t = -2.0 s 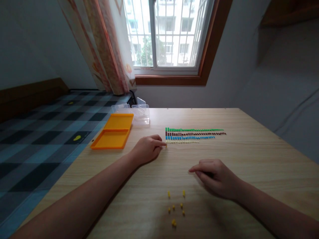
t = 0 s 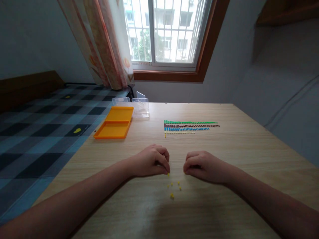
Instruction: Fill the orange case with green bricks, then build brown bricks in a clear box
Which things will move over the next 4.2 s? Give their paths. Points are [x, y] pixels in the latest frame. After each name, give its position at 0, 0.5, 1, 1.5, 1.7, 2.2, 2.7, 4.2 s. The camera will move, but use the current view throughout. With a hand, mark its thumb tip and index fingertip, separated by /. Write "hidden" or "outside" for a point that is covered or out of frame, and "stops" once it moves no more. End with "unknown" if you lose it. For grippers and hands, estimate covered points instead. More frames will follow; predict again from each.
long yellow brick: [184, 173] [176, 152] [169, 140] [168, 141] [166, 139] stops
long yellow brick: [168, 175] [166, 157] [161, 147] stops
left hand: [168, 173]/[169, 175] [166, 154]/[165, 157] [159, 146]/[159, 148] [159, 146]/[159, 149] [159, 146]/[159, 149] [158, 146]/[159, 149] [157, 147]/[159, 148] [159, 148]/[161, 150]
right hand: [186, 171]/[185, 175] [177, 149]/[176, 152] [174, 141]/[171, 144] [172, 142]/[169, 144] [170, 141]/[168, 142] [171, 138]/[167, 139] [170, 138]/[168, 140] [168, 149]/[163, 150]

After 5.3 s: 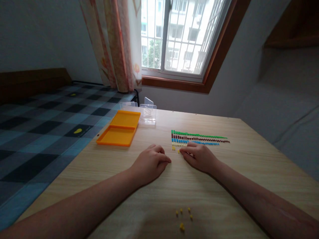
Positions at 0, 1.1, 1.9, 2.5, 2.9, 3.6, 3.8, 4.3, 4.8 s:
small yellow brick: [182, 226] [182, 226] [183, 224] [184, 222] [184, 176] [184, 170] [183, 168] [185, 169] [185, 171]
left hand: [167, 162]/[171, 164] [169, 163]/[171, 166] [174, 197]/[167, 198] [177, 195]/[166, 194] [178, 193]/[164, 191] stops
right hand: [183, 153]/[180, 155] [183, 155]/[179, 157] [191, 231]/outside [189, 219]/[187, 226] [189, 175]/[185, 179] [191, 169]/[185, 172] [188, 168]/[183, 169] [188, 168]/[186, 170] [189, 170]/[184, 171]

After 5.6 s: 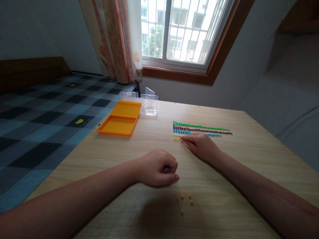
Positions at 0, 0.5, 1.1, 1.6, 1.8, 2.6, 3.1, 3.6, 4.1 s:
small yellow brick: [190, 197] [190, 197] [190, 197] [191, 196] [191, 189] [191, 166] [186, 157] [185, 148] [183, 141]
right hand: [183, 141]/[180, 142] [183, 142]/[179, 143] [197, 189]/[193, 188] [194, 192]/[190, 200] [198, 188]/[197, 197] [198, 163]/[196, 169] [191, 157]/[191, 163] [189, 149]/[186, 152] [185, 144]/[183, 148]

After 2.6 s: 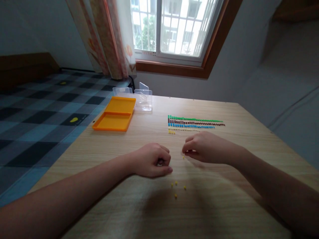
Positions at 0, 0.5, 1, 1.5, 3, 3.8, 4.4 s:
small yellow brick: [183, 157] [179, 149] [178, 141] [176, 134] stops
small yellow brick: [176, 183] [176, 183] [176, 183] [176, 183] [177, 184] [178, 149] [178, 134]
right hand: [190, 153]/[188, 159] [184, 149]/[184, 155] [183, 141]/[179, 145] [179, 137]/[177, 141] [180, 182]/[178, 185] [184, 151]/[180, 155] [180, 133]/[178, 135]

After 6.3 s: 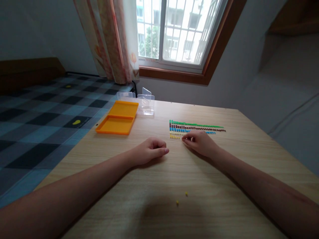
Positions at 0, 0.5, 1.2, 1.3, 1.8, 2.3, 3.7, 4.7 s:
small yellow brick: [186, 194] [186, 194] [186, 194] [187, 193] [187, 161] [187, 142] [183, 138] [182, 139]
right hand: [185, 140]/[183, 143] [182, 138]/[180, 140] [192, 188]/[188, 191] [192, 192]/[188, 197] [192, 185]/[192, 195] [189, 141]/[187, 145] [185, 137]/[182, 138] [183, 205]/[182, 209]

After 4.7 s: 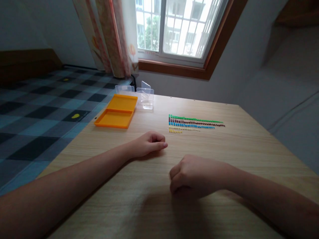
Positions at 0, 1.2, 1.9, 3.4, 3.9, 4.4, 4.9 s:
left hand: [170, 146]/[156, 150] [169, 144]/[155, 150] [170, 145]/[154, 149] [164, 140]/[157, 145] [118, 112]/[121, 110] [107, 110]/[107, 109] [107, 111]/[108, 109]
right hand: [179, 195]/[178, 198] [188, 132]/[186, 134] [186, 132]/[184, 133] [178, 145]/[178, 145] [180, 151]/[176, 145] [180, 152]/[173, 145] [181, 152]/[173, 140]

